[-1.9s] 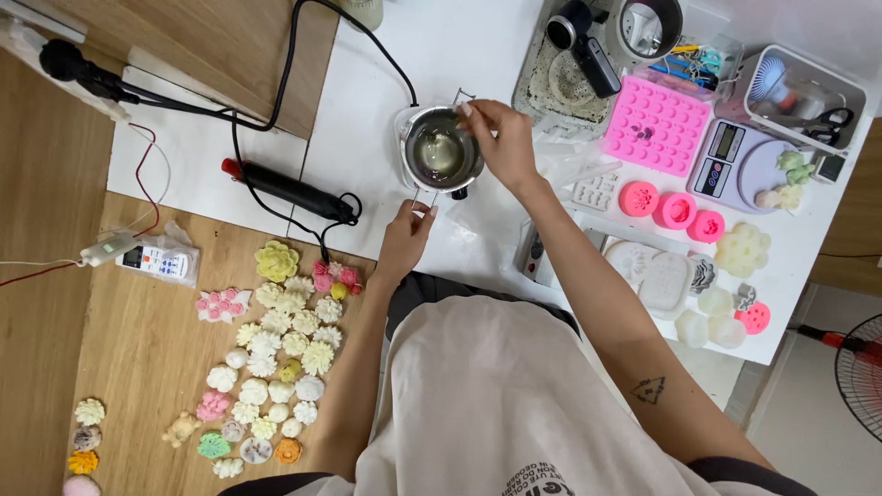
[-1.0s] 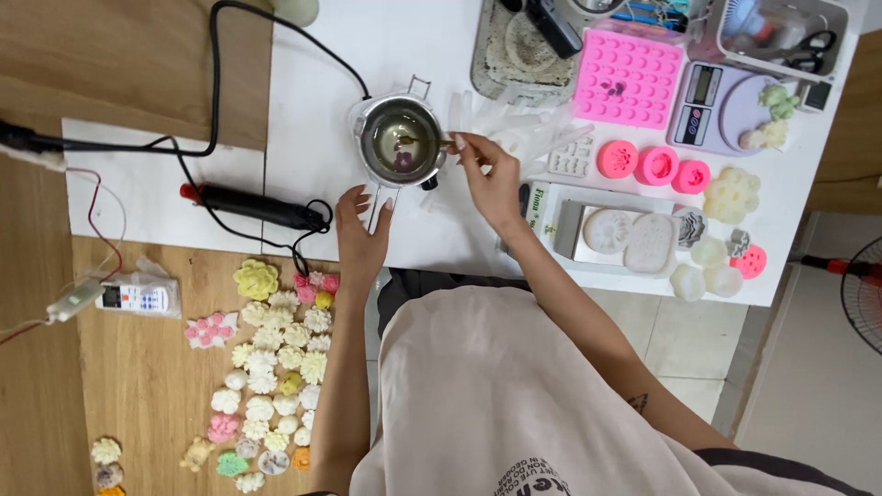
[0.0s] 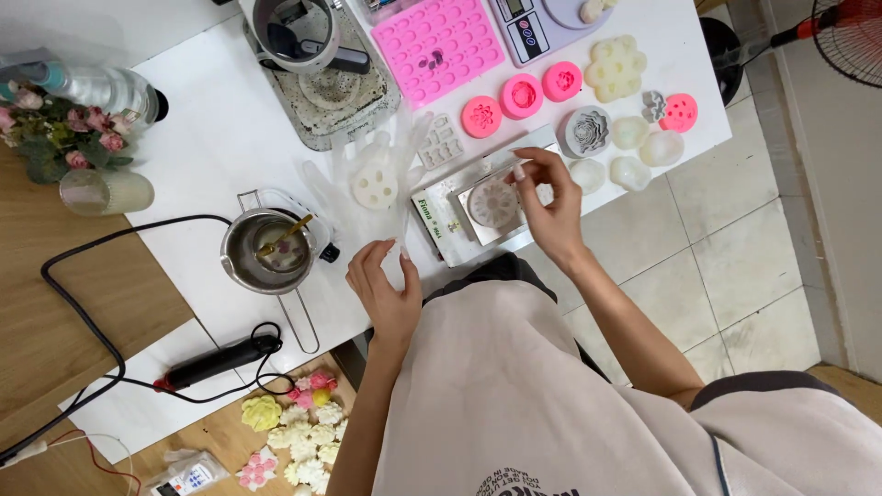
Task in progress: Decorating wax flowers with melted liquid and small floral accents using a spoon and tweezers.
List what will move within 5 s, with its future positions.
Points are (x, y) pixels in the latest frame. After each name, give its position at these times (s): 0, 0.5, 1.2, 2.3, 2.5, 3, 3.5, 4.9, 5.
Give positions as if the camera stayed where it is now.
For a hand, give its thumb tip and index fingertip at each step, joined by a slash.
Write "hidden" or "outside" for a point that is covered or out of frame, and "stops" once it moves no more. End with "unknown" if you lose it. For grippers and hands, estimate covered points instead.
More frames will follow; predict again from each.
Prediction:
long gold spoon: (285, 234) (285, 234) (285, 234) (262, 231) (260, 221) (234, 212) (274, 201) (275, 208) (275, 209)
left hand: (405, 257)/(390, 240) (429, 234)/(412, 215) (402, 259)/(385, 244) (335, 301)/(315, 290) (312, 317)/(290, 309) (291, 339)/(271, 335) (289, 342)/(270, 337) (292, 339)/(274, 332) (293, 338)/(275, 332)
right hand: (516, 177)/(513, 156) (526, 193)/(524, 160) outside (267, 225)/(256, 201) (256, 217)/(250, 212) (192, 226)/(193, 225) (238, 205)/(244, 210) stops

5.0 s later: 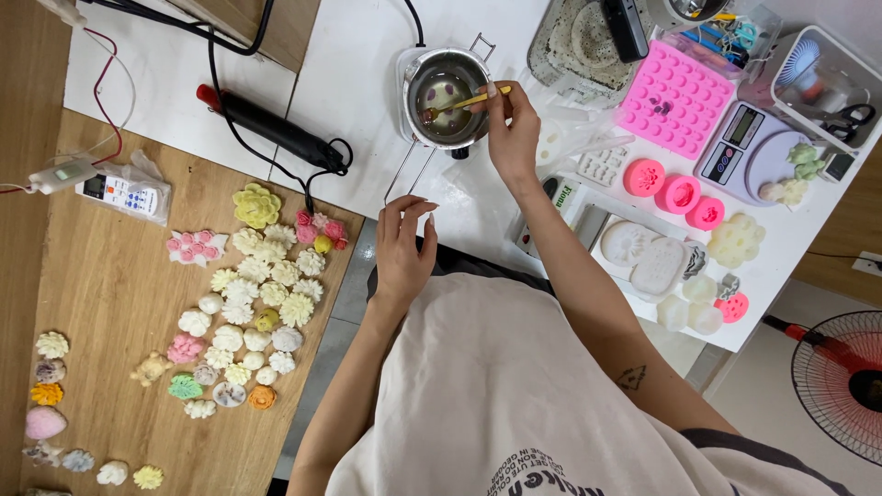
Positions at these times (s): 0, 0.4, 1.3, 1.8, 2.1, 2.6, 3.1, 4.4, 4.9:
long gold spoon: (469, 102) (468, 102) (493, 114) (664, 230) (674, 270) (660, 261) (657, 263) (689, 272) (682, 267)
small purple flower piece: (430, 114) (428, 114) (440, 110) (623, 198) (628, 241) (594, 229) (593, 232) (618, 245) (615, 239)
left hand: (430, 222)/(431, 205) (431, 222)/(432, 205) (439, 226)/(444, 212) (503, 265)/(507, 238) (591, 294)/(592, 246) (633, 277)/(620, 234) (632, 277)/(627, 239) stops
right hand: (494, 87)/(482, 91) (491, 89)/(481, 93) (530, 107)/(512, 113) (705, 255)/(691, 245) (720, 297)/(706, 289) (692, 278)/(682, 265) (690, 275)/(679, 264) (735, 280)/(713, 276) (718, 272)/(704, 272)

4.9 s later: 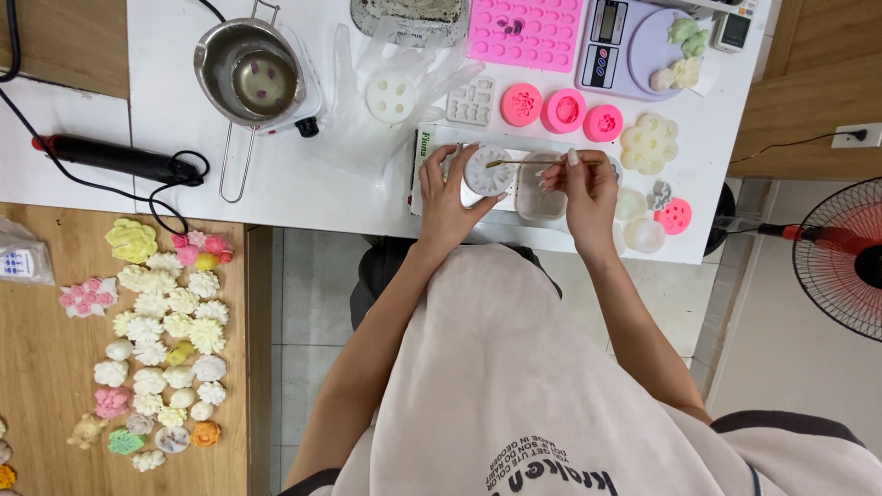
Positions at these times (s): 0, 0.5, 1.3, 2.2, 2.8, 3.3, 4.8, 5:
long gold spoon: (537, 163) (531, 165) (536, 168) (533, 171) (486, 117) (277, 74) (294, 81) (297, 86)
left hand: (498, 196)/(473, 146) (498, 198)/(474, 146) (500, 199)/(475, 149) (498, 198)/(474, 147) (446, 219)/(399, 170) (292, 237)/(263, 227) (325, 227)/(301, 214) (325, 228)/(301, 213)
right hand: (574, 155)/(567, 161) (569, 156)/(560, 164) (582, 161)/(575, 167) (559, 167)/(558, 170) (539, 97)/(516, 107) (288, 60)/(283, 67) (307, 54)/(302, 68) (310, 55)/(305, 69)

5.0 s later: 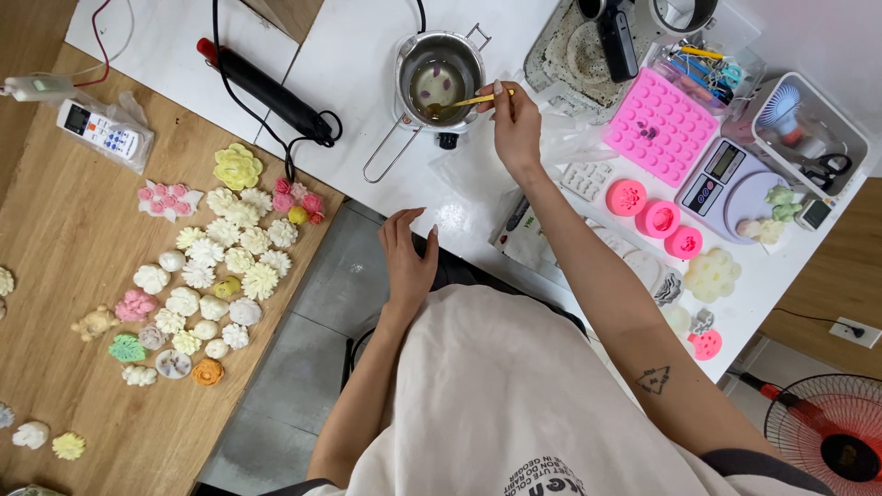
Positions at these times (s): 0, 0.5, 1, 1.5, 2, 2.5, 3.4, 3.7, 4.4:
long gold spoon: (470, 102) (472, 97) (472, 102) (466, 104) (471, 97) (468, 100) (462, 98) (465, 95) (480, 85)
small dark pink petal: hidden hidden hidden hidden hidden hidden (423, 103) (426, 99) (441, 75)
right hand: (499, 84)/(483, 90) (509, 81)/(491, 90) (501, 82)/(486, 91) (503, 85)/(485, 95) (507, 79)/(490, 89) (498, 81)/(482, 89) (494, 84)/(478, 91) (497, 80)/(478, 86) (529, 83)/(508, 86)

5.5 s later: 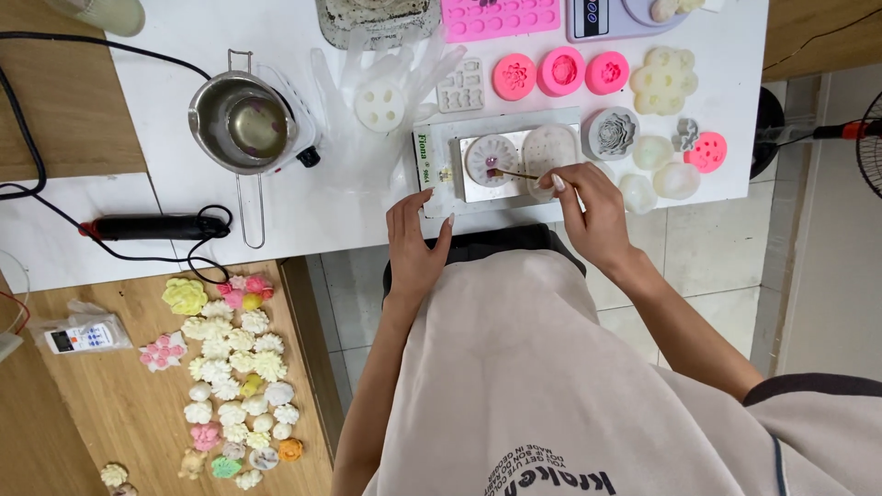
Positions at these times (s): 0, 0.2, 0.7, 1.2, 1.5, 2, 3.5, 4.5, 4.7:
long gold spoon: (528, 176) (519, 191) (506, 193) stops
small dark pink petal: (492, 172) (489, 178) (476, 177) (477, 179) (475, 178) (476, 179) (469, 177) stops
left hand: (448, 221)/(430, 191) (440, 225)/(422, 196) (442, 228)/(425, 199) (441, 232)/(425, 204) (440, 230)/(424, 204) (441, 233)/(426, 207) (439, 231)/(429, 208) (445, 228)/(434, 202) (466, 206)/(436, 164)
right hand: (558, 179)/(548, 182) (543, 203)/(534, 199) (527, 211)/(519, 206) (527, 206)/(520, 204) (527, 208)/(520, 205) (533, 208)/(521, 201) (542, 214)/(527, 199) (536, 219)/(527, 203) (540, 223)/(532, 210)

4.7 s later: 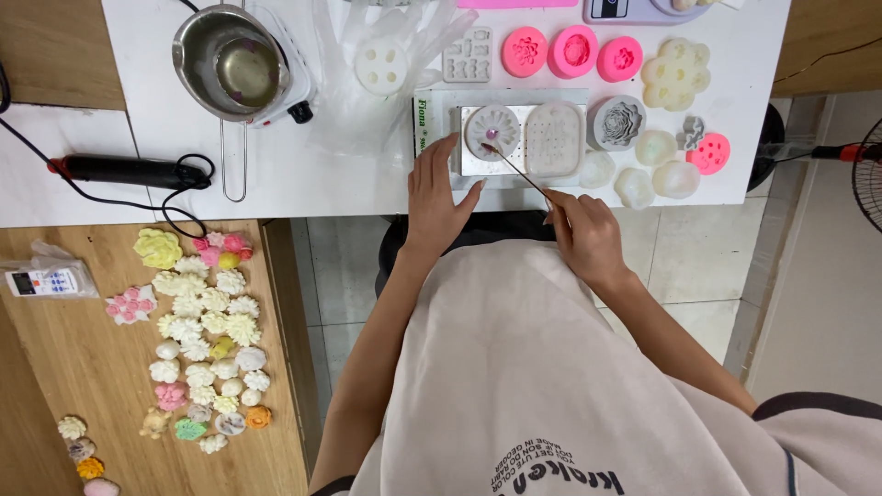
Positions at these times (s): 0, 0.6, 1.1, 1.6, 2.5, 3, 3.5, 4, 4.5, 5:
long gold spoon: (521, 174) (520, 176) (523, 172) (531, 174) (495, 140) (479, 194) (478, 206) (481, 195) (490, 189) (496, 173)
small dark pink petal: (488, 147) (491, 145) (493, 143) (506, 131) (468, 90) (457, 152) (455, 169) (454, 155) (462, 147) (468, 130)
left hand: (478, 183)/(452, 136) (499, 161)/(468, 106) (497, 159)/(460, 101) (522, 195)/(511, 184) (502, 160)/(520, 167) (494, 209)/(505, 217) (492, 224)/(506, 228) (499, 209)/(511, 213) (504, 200)/(520, 209) (512, 186)/(526, 193)
right hand: (554, 207)/(548, 192) (551, 209)/(547, 200) (551, 206)/(550, 198) (553, 207)/(545, 213) (548, 181)/(520, 176) outside outside outside outside outside

